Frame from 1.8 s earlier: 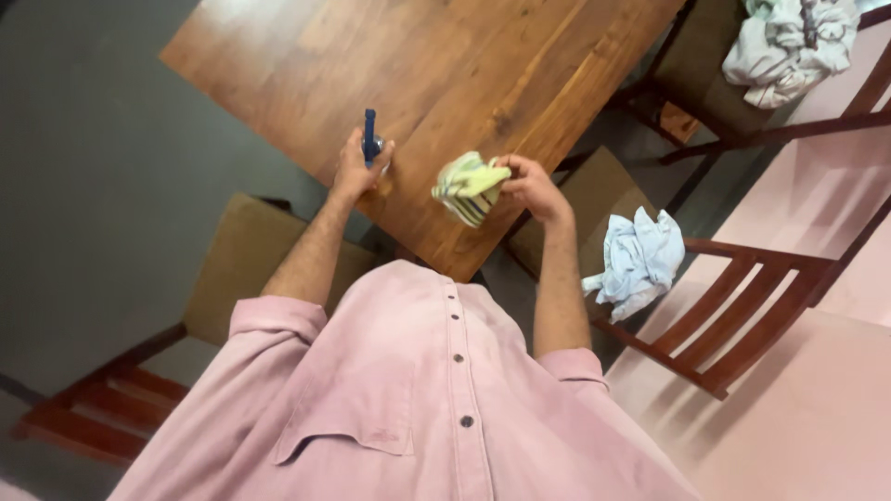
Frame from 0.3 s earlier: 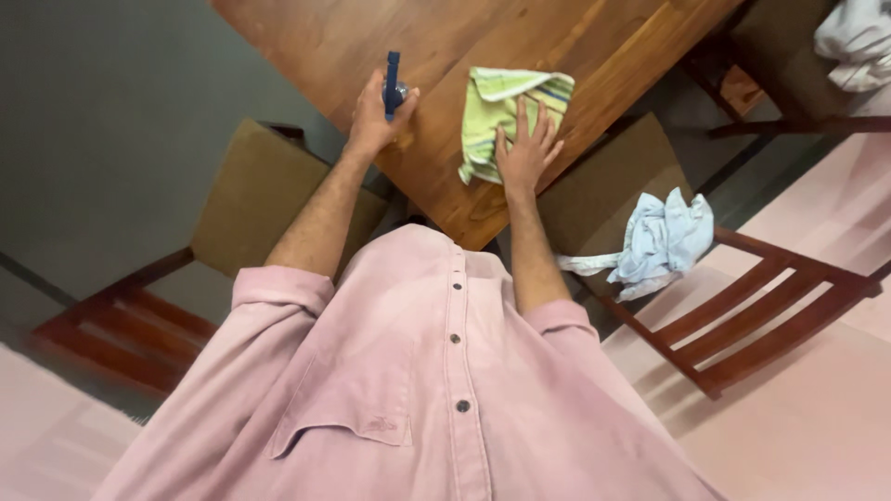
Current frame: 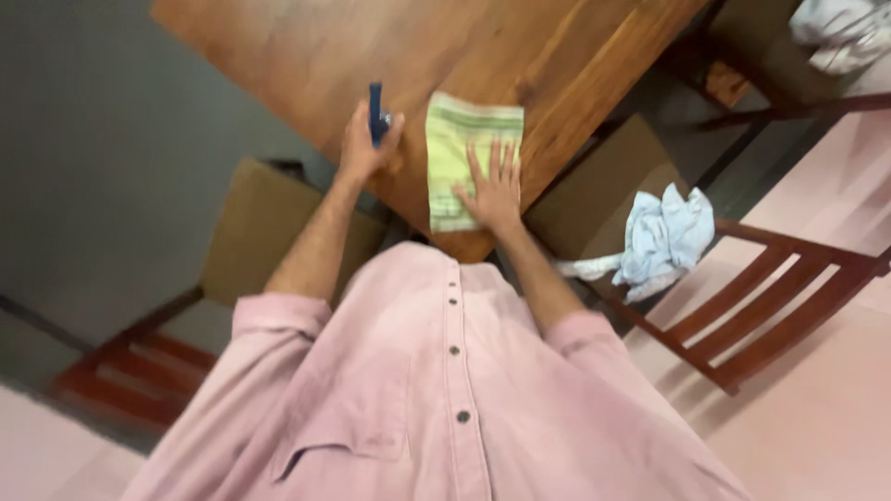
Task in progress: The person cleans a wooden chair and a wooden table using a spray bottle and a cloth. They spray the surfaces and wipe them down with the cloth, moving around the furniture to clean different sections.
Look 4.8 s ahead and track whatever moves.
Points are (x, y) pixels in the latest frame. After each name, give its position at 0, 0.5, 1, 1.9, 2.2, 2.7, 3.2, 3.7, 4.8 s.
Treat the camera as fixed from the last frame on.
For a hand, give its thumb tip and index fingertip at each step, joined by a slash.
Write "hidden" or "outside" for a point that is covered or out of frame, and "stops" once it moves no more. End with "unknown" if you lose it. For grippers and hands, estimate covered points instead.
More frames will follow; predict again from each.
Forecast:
clear spray bottle with blue trigger: (379, 120) (379, 117) (381, 115) (381, 116) (380, 115) (382, 116) (385, 112) (386, 122) (395, 110)
green striped cloth: (472, 159) (499, 130) (514, 132) (456, 212) (466, 209) (490, 201) (488, 206) (548, 126) (538, 157)
right hand: (454, 186)/(472, 142) (448, 159)/(473, 123) (462, 162)/(486, 126) (446, 258)/(438, 236) (455, 243)/(453, 223) (455, 236)/(466, 210) (457, 233)/(470, 220) (513, 124)/(540, 100) (498, 189)/(515, 157)

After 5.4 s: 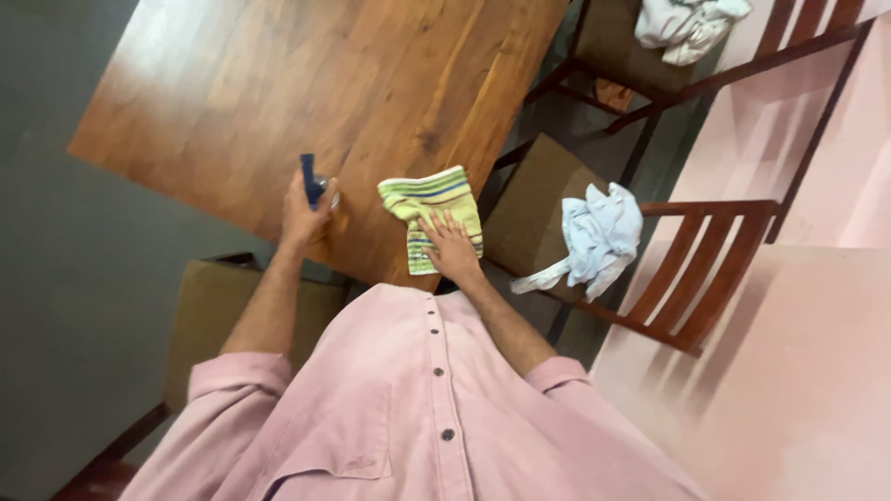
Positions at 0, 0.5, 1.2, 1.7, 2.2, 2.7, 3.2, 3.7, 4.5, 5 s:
clear spray bottle with blue trigger: (315, 186) (318, 180) (330, 194) (334, 190) (339, 189) (336, 181) (334, 163) (343, 142) (425, 51) (426, 2)
green striped cloth: (434, 216) (420, 178) (435, 140) (468, 125) (466, 161) (459, 133) (467, 32) (510, 26) outside outside
left hand: (335, 180)/(318, 179) (341, 171)/(314, 174) (350, 184)/(329, 185) (354, 183)/(330, 183) (357, 181)/(328, 180) (354, 173)/(328, 173) (349, 155)/(330, 153) (353, 133)/(339, 131) (432, 50)/(420, 58) outside/(419, 2)
right hand: (424, 248)/(419, 216) (419, 216)/(405, 189) (427, 179)/(414, 152) (442, 164)/(445, 130) (451, 206)/(446, 175) (438, 173)/(436, 141) (443, 78)/(441, 45) (491, 74)/(491, 43) (507, 16)/outside (511, 7)/outside

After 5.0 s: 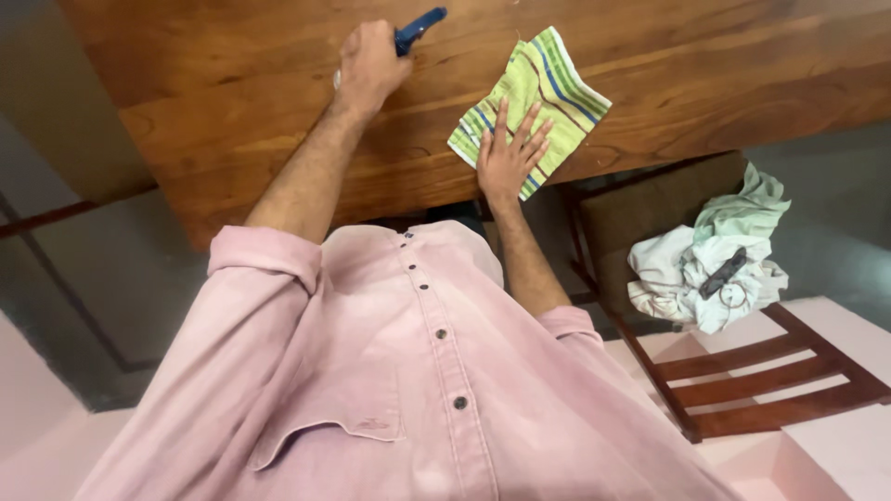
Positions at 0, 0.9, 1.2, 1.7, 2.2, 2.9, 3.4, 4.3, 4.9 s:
clear spray bottle with blue trigger: (397, 45) (466, 25) (460, 39) (448, 85) (437, 119) (456, 120) (458, 122) (482, 107) (483, 111)
green striped cloth: (532, 114) (544, 95) (592, 88) (626, 75) (532, 82) (520, 28) (639, 14) (624, 25) outside
left hand: (402, 47)/(392, 36) (474, 39)/(462, 23) (466, 48)/(456, 52) (463, 69)/(459, 87) (451, 103)/(442, 112) (479, 109)/(459, 102) (480, 110)/(463, 101) (504, 96)/(488, 89) (506, 101)/(489, 92)
right hand: (486, 130)/(504, 98) (502, 130)/(518, 97) (539, 99)/(565, 69) (585, 108)/(601, 71) (529, 135)/(518, 103) (503, 76)/(493, 38) (593, 38)/outside (581, 57)/(599, 14) (607, 22)/outside

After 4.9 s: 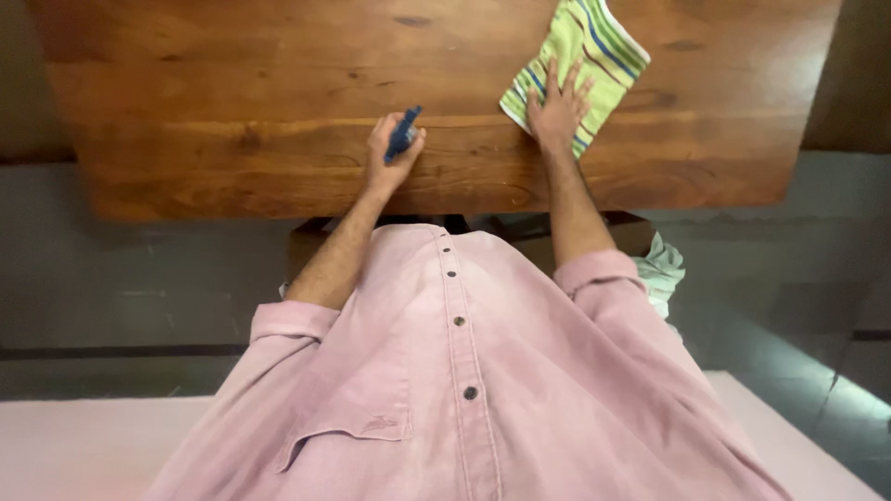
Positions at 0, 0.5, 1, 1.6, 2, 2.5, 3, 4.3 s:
clear spray bottle with blue trigger: (401, 136) (324, 141) (324, 128) (340, 131) (417, 141) (431, 137) (418, 134) (418, 132)
green striped cloth: (576, 72) (459, 141) (465, 62) (600, 138) (569, 153) (546, 115) (555, 154) (555, 154)
left hand: (422, 132)/(408, 121) (341, 130)/(327, 119) (342, 121)/(329, 110) (358, 121)/(347, 114) (436, 133)/(425, 124) (454, 133)/(445, 124) (434, 135)/(428, 122) (433, 134)/(430, 119)
right hand: (527, 90)/(551, 56) (468, 187)/(457, 156) (441, 94)/(442, 59) (550, 138)/(577, 114) (528, 178)/(544, 145) (554, 157)/(582, 138) (627, 316)/(636, 332) (630, 309)/(652, 328)

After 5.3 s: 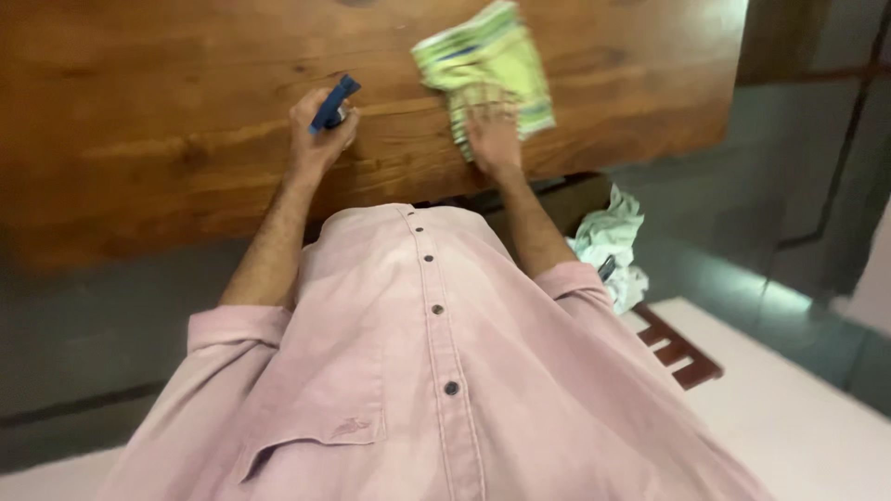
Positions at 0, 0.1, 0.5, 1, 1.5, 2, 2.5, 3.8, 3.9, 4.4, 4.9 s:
clear spray bottle with blue trigger: (336, 109) (326, 105) (340, 108) (431, 91) (454, 93) (468, 94) (476, 108) (426, 105) (419, 105) stops
green striped cloth: (486, 78) (537, 68) (447, 80) (585, 53) (637, 64) (642, 91) (641, 98) (651, 62) (655, 43) (527, 99) (539, 72)
left hand: (354, 106)/(342, 105) (348, 108)/(337, 111) (359, 117)/(344, 122) (439, 99)/(428, 99) (460, 99)/(444, 96) (470, 106)/(456, 102) (480, 115)/(471, 103) (438, 83)/(429, 89) (434, 86)/(424, 90) (436, 87)/(422, 86) (432, 86)/(418, 83)
right hand: (465, 122)/(466, 92) (491, 96)/(504, 68) (439, 151)/(430, 121) (527, 90)/(530, 59) (576, 87)/(585, 61) (579, 116)/(594, 89) (578, 119)/(591, 91) (609, 97)/(613, 66) (608, 70)/(615, 37) (521, 143)/(506, 120) (505, 77)/(494, 46)

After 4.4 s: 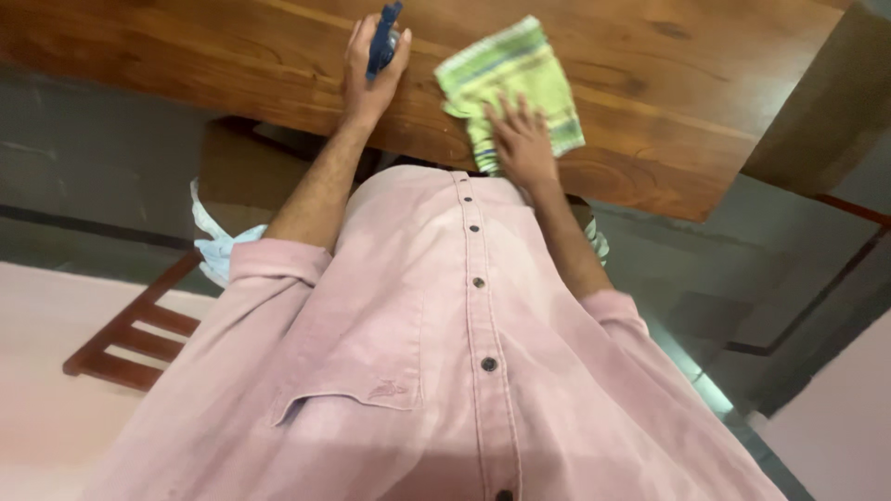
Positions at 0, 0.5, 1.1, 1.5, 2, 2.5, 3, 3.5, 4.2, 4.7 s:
clear spray bottle with blue trigger: (383, 43) (386, 44) (385, 45) (384, 49) (393, 48) (412, 52) (441, 44) (522, 73) (615, 80) (570, 68)
green striped cloth: (510, 93) (535, 70) (642, 138) (589, 138) (669, 119) (715, 110) (631, 130) (681, 127) (735, 120) (690, 110)
left hand: (407, 35)/(394, 26) (405, 32)/(392, 22) (406, 34)/(397, 27) (401, 38)/(393, 31) (405, 35)/(397, 28) (421, 41)/(410, 32) (466, 67)/(440, 11) (542, 82)/(539, 60) (624, 103)/(627, 65) (584, 96)/(584, 59)
right hand: (496, 139)/(489, 108) (507, 63)/(507, 25) (604, 124)/(633, 105) (561, 178)/(567, 149) (646, 86)/(669, 72) (683, 89)/(706, 70) (589, 156)/(604, 136) (635, 121)/(665, 99) (702, 98)/(727, 78) (657, 141)/(660, 111)

